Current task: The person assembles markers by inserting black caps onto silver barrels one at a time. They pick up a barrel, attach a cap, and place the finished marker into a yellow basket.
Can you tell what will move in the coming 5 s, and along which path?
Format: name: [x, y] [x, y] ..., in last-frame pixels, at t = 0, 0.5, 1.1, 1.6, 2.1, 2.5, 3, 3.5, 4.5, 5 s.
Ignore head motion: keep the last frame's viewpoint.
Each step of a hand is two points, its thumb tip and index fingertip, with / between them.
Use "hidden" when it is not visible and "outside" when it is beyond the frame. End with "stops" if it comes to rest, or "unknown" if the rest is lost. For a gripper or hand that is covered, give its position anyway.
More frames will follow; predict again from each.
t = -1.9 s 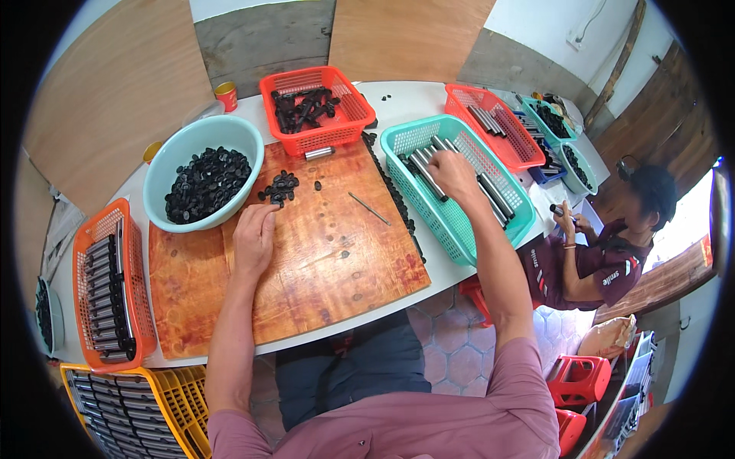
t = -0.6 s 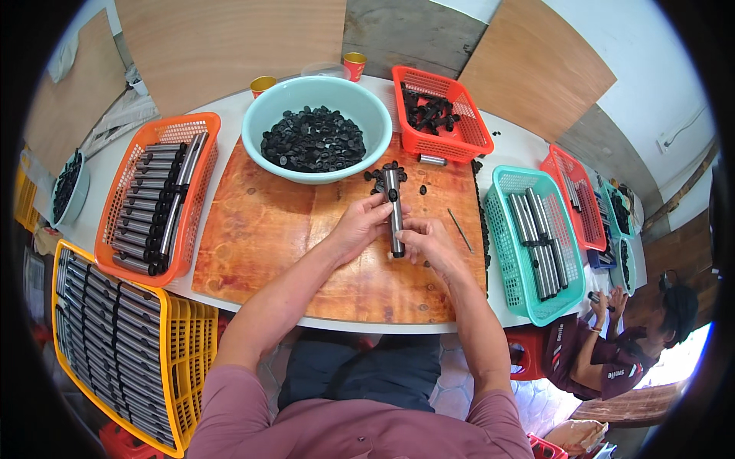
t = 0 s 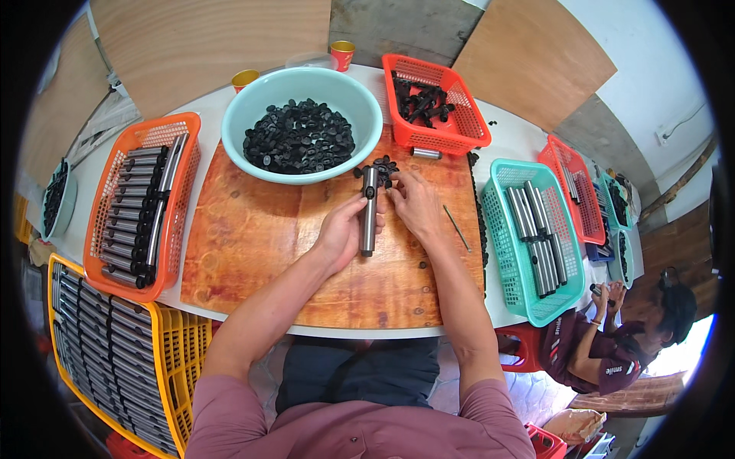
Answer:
silver metal barrel: [369, 211] [370, 212] [372, 213] [371, 212] [371, 212] [370, 212] [373, 215] [374, 215] [370, 221] [380, 230]
right hand: [395, 189]/[395, 180] [393, 193]/[393, 188] [398, 192]/[398, 188] [395, 199]/[404, 196] [392, 202]/[402, 198] [396, 204]/[400, 190] [397, 206]/[397, 195] [388, 208]/[391, 193] [383, 208]/[386, 190] [402, 196]/[397, 186]

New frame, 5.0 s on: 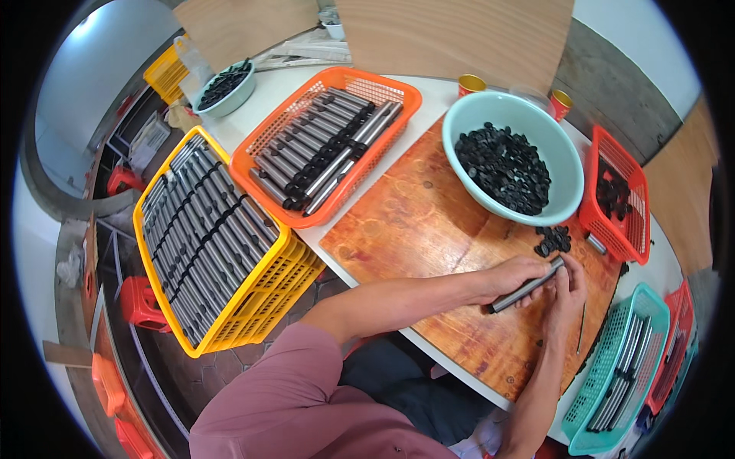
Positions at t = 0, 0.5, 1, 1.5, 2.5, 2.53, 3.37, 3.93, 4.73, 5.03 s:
silver metal barrel: [526, 287] [526, 287] [531, 283] [519, 284] [531, 269] [530, 270] [519, 286] [518, 289] [530, 298] [529, 290]
left hand: [547, 264]/[546, 283] [550, 268]/[542, 286] [548, 273]/[546, 285] [541, 266]/[535, 287] [532, 280]/[541, 264] [530, 280]/[539, 263] [518, 298]/[528, 284] [520, 301]/[528, 287] [523, 306]/[523, 293] [519, 312]/[519, 300]
right hand: [559, 268]/[559, 256] [561, 266]/[562, 257] [560, 267]/[564, 256] [551, 267]/[557, 254] [558, 268]/[557, 258] [557, 269]/[555, 259] [538, 298]/[541, 285] [547, 253]/[548, 256] [554, 261]/[554, 263] [548, 265]/[551, 269]

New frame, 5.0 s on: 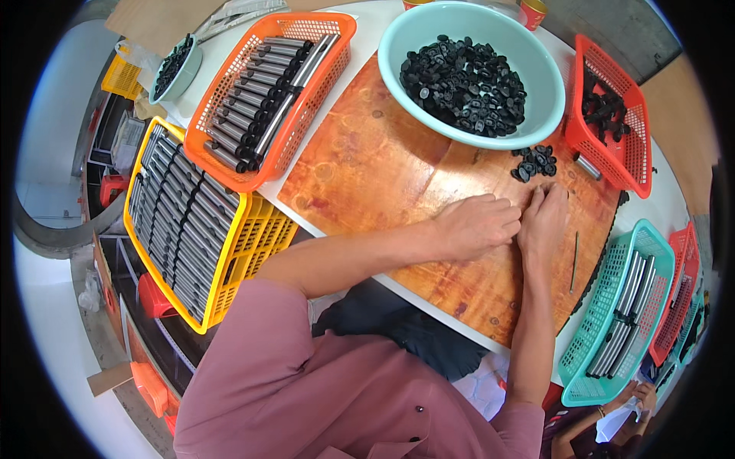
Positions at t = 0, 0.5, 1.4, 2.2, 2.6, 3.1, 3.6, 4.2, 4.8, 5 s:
silver metal barrel: [512, 219] [509, 204] [490, 235] [487, 236] [485, 236] [488, 226] stops
small black oval cap: hidden hidden hidden hidden hidden [540, 215] [511, 226] [532, 238] stops
left hand: [504, 244]/[502, 231] [514, 215]/[515, 197] [506, 207]/[513, 224] [508, 213]/[509, 227] [506, 212]/[507, 227] [498, 199]/[511, 212] [500, 213]/[509, 199] [494, 204]/[508, 208] stops
right hand: [536, 189]/[540, 194] [561, 199]/[560, 203] [553, 201]/[549, 205] [550, 201]/[545, 205] [550, 201]/[545, 206] [542, 208]/[538, 209] [512, 223]/[516, 219] [534, 242]/[540, 230] [542, 240]/[548, 231] [573, 248]/[577, 244]

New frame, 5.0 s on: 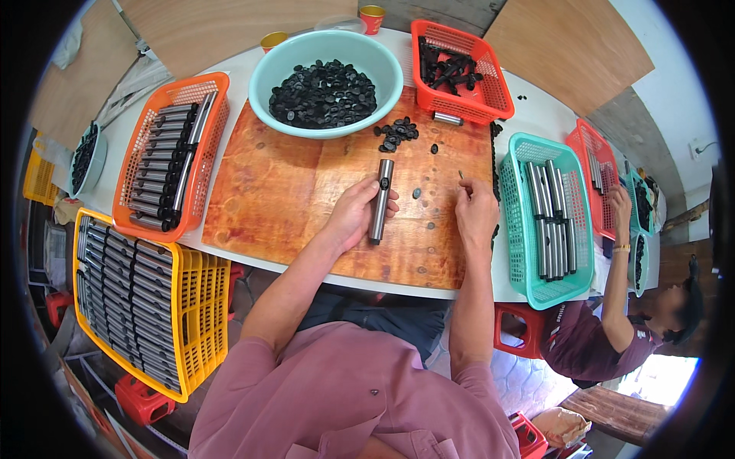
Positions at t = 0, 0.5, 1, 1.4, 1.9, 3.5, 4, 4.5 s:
silver metal barrel: [380, 202] [382, 201] [382, 203] [382, 203] [380, 204] [364, 194] stops
thin metal file tool: [466, 187] [467, 187] [423, 187] [415, 188] [413, 193] [541, 223] stops
left hand: [376, 183]/[389, 182] [376, 183]/[388, 180] [378, 184]/[392, 182] [380, 184]/[392, 182] [381, 184]/[393, 180] [356, 180]/[369, 182] [361, 179]/[374, 171] [362, 179]/[375, 173]
right hand: [464, 188]/[467, 184] [476, 192]/[477, 188] [428, 188]/[421, 182] [415, 191]/[410, 184] [413, 191]/[408, 187] [400, 377]/[391, 371] unknown

